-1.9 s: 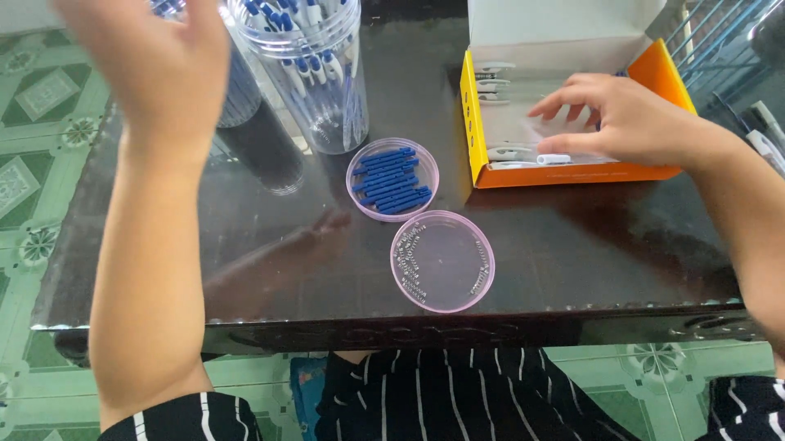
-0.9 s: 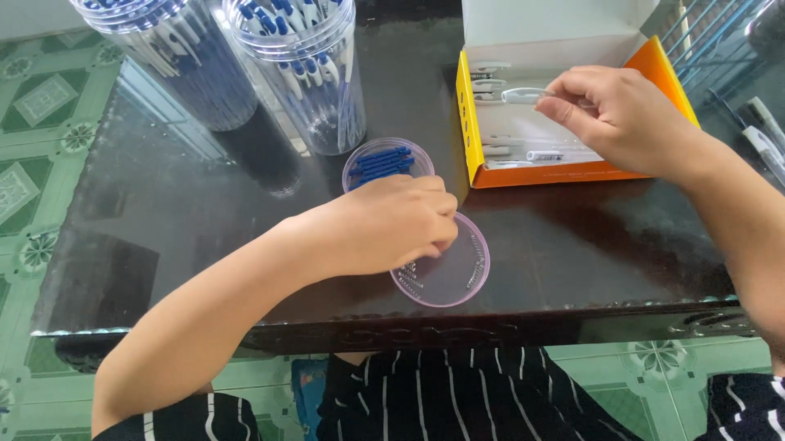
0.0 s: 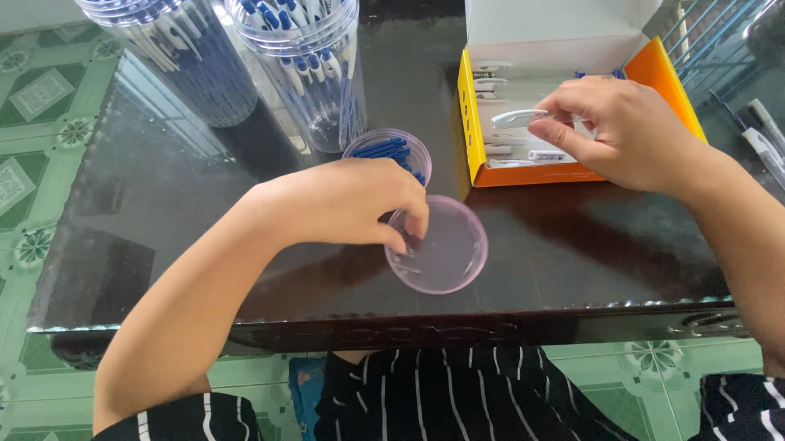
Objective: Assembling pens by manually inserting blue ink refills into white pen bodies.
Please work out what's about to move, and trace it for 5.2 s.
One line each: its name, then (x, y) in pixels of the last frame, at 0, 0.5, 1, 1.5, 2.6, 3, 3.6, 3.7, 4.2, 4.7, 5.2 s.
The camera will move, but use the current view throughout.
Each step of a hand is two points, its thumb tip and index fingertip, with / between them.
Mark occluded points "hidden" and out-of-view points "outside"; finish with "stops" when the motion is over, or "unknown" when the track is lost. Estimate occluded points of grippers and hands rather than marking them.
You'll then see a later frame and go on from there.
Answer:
white and clear pen barrel: (540, 119) (535, 125) (534, 130) (518, 153) (650, 71) (631, 50) (608, 89) (610, 84) (620, 85) (594, 122) (602, 157)
thin blue ink refill: hidden hidden hidden hidden hidden hidden hidden (603, 117) (580, 61) (549, 104) (523, 149)
small metal spring: hidden (431, 236) (447, 209) (468, 160) hidden hidden hidden hidden hidden hidden hidden
left hand: (408, 250)/(413, 246) (423, 237)/(422, 241) (447, 215)/(444, 213) (452, 170)/(473, 159) (457, 188)/(456, 156) (378, 182)/(371, 164) (373, 176)/(380, 178) (371, 177)/(382, 177) (378, 184)/(383, 175) (379, 181)/(374, 181) (429, 163)/(463, 137)
right hand: (537, 128)/(546, 132) (532, 135)/(542, 136) (533, 141)/(535, 135) (516, 166)/(501, 143) (623, 112)/(597, 109) (594, 91)/(642, 106) (610, 115)/(609, 82) (619, 107)/(613, 85) (603, 98)/(585, 66) (570, 131)/(545, 99) (553, 158)/(521, 148)

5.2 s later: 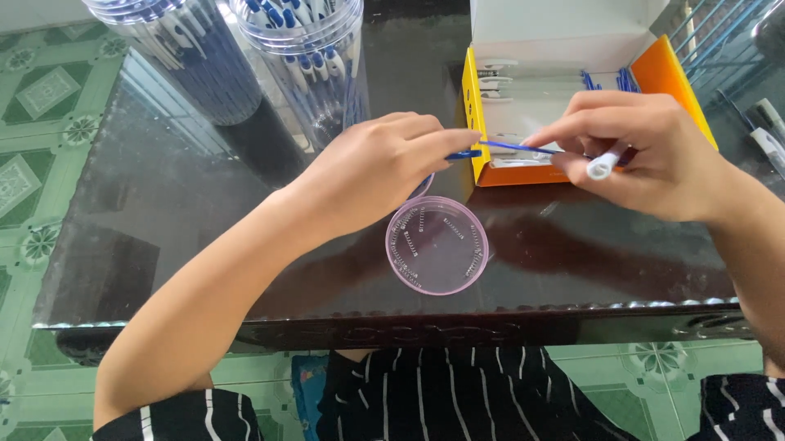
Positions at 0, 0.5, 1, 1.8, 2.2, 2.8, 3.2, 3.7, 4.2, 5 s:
white and clear pen barrel: (611, 157) (612, 165) (591, 184) (566, 169) (589, 108) (545, 147) (518, 178) (523, 175) (520, 178) (526, 170)
thin blue ink refill: (530, 148) (527, 155) (523, 166) (495, 197) (496, 142) (484, 160) hidden hidden hidden hidden
blue pen plunger: (460, 156) (464, 152) (462, 161) (431, 204) (411, 169) (417, 179) (437, 180) (461, 181) (468, 182) (478, 171)
left hand: (435, 162)/(469, 136) (431, 165)/(458, 143) (447, 164)/(465, 154) (442, 210)/(474, 196) (421, 171)/(452, 155) (430, 173)/(459, 164) (477, 193)/(489, 161) (453, 165)/(454, 158) (458, 152)/(426, 180) (480, 176)/(462, 166)
right hand: (561, 158)/(529, 147) (559, 163)/(530, 155) (544, 177)/(518, 166) (541, 202)/(519, 163) (581, 104)/(564, 109) (528, 152)/(518, 126) (507, 179)/(503, 148) (510, 176)/(509, 149) (511, 179)/(505, 163) (518, 185)/(524, 156)

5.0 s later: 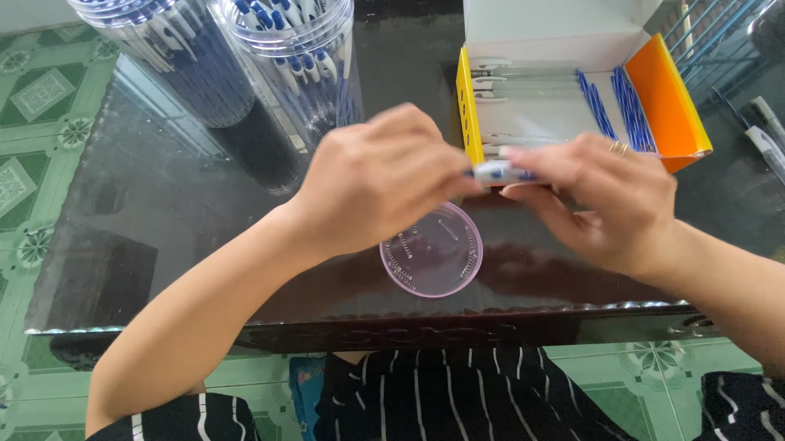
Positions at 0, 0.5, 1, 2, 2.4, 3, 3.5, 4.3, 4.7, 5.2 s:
white and clear pen barrel: hidden hidden hidden (539, 122) (521, 141) (511, 157) (652, 80) (601, 98) (600, 98) (609, 73)
thin blue ink refill: hidden hidden hidden hidden hidden hidden hidden (591, 101) (575, 105) (561, 72)
blue pen plunger: hidden hidden hidden hidden hidden hidden hidden hidden (405, 137) (424, 133)
left hand: (472, 178)/(454, 167) outside/(56, 28) unknown
right hand: (511, 186)/(517, 157) (578, 90)/(582, 62) (547, 129)/(534, 100) (543, 127)/(544, 112) (524, 152)/(518, 128) (509, 166)/(514, 140) (596, 129)/(602, 117) (608, 118)/(605, 88) (602, 119)/(609, 99) (576, 92)/(590, 85)

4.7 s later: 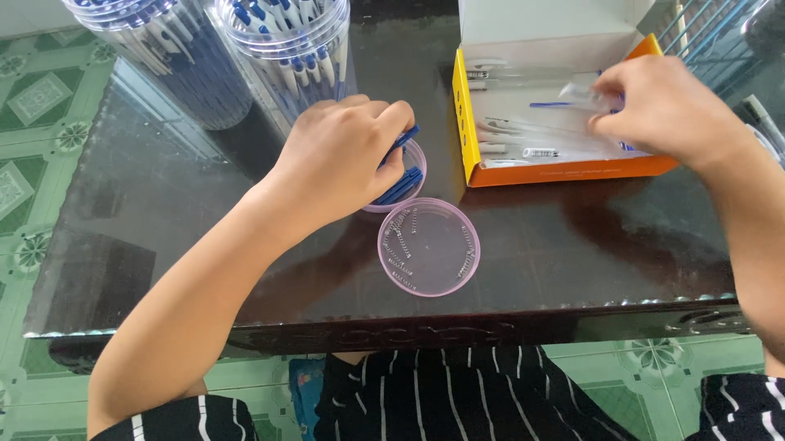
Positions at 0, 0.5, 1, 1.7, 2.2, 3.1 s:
white and clear pen barrel: (595, 98) (604, 74) (572, 146) (575, 154) (564, 180) (566, 103)
thin blue ink refill: (570, 105) (556, 73) (505, 143) (504, 152) (517, 170) (485, 121)
blue pen plunger: (402, 138) (422, 134) (448, 149) (446, 149) (438, 144) (424, 136)
left hand: (392, 146)/(392, 135) (418, 146)/(419, 133) (424, 162)/(444, 138) (420, 153)/(439, 142) (427, 180)/(467, 163) (410, 145)/(438, 125)
right hand: (597, 119)/(605, 99) (571, 92)/(585, 85) (546, 154)/(514, 141) (539, 164)/(517, 150) (517, 179)/(502, 169) (550, 106)/(537, 86)

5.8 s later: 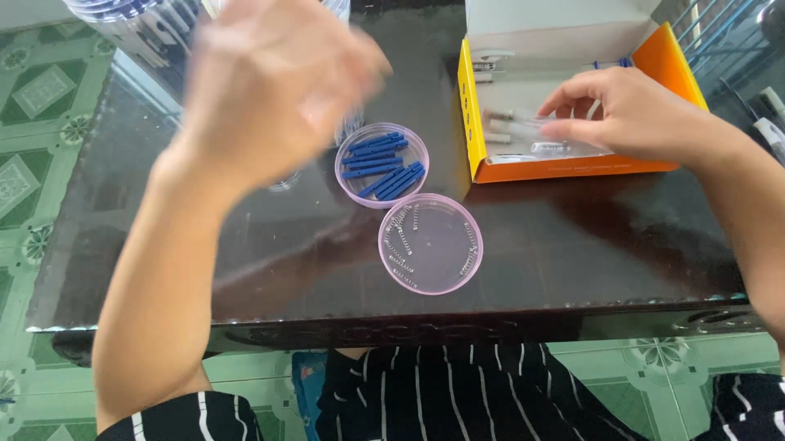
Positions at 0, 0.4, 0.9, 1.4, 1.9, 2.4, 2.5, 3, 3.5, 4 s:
white and clear pen barrel: (540, 129) (548, 78) (527, 125) (517, 151) (515, 144) (514, 152) (513, 153) (514, 152) (658, 29) (595, 87)
thin blue ink refill: hidden hidden hidden (599, 84) (599, 84) (599, 84) (599, 84) (599, 84) (599, 84) (606, 102)
small metal spring: (416, 217) (416, 217) (420, 228) (462, 169) (465, 152) hidden hidden hidden hidden hidden
left hand: (380, 86)/(390, 93) (426, 166)/(423, 163) (413, 219)/(421, 222) (450, 177)/(447, 174) (448, 163)/(460, 155) (456, 171)/(469, 158) (458, 176)/(466, 159) (455, 161)/(466, 143) (420, 151)/(398, 138) (389, 184)/(380, 169)
right hand: (546, 134)/(547, 127) (569, 84)/(563, 83) (536, 132)/(536, 125) (525, 155)/(516, 151) (522, 149)/(518, 143) (511, 160)/(516, 141) (510, 159)/(516, 141) (512, 163)/(513, 144) (602, 62)/(642, 78) (610, 113)/(618, 86)

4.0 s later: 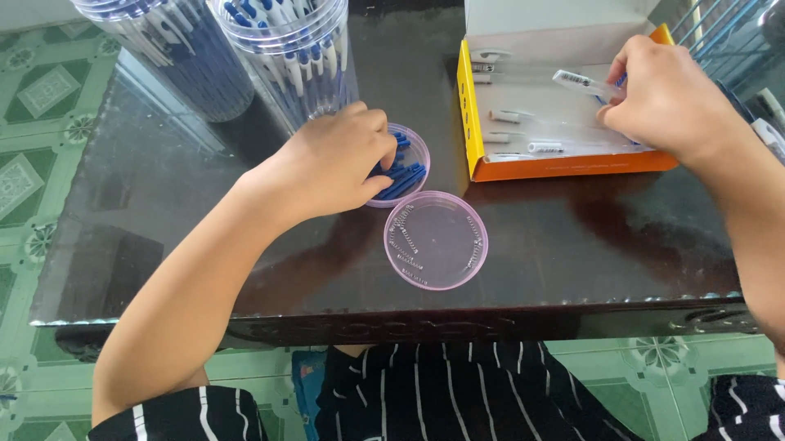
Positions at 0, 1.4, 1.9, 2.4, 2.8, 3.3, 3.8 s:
white and clear pen barrel: (594, 87) (598, 171) (542, 143) (592, 87) (512, 154) (522, 144) (505, 177)
thin blue ink refill: (602, 100) (498, 165) (502, 159) (480, 98) hidden hidden hidden
blue pen plunger: hidden (446, 164) (432, 141) (418, 116) (454, 163) (447, 147) (454, 182)
left hand: (389, 182)/(381, 167) (442, 167)/(450, 159) (435, 166)/(455, 154) (401, 118)/(430, 109) (452, 175)/(478, 129) (426, 158)/(411, 145) (461, 188)/(428, 179)
right hand: (609, 113)/(617, 86) (538, 178)/(510, 166) (530, 180)/(504, 122) (573, 92)/(556, 78) (498, 160)/(499, 139) (507, 146)/(507, 126) (495, 172)/(490, 158)

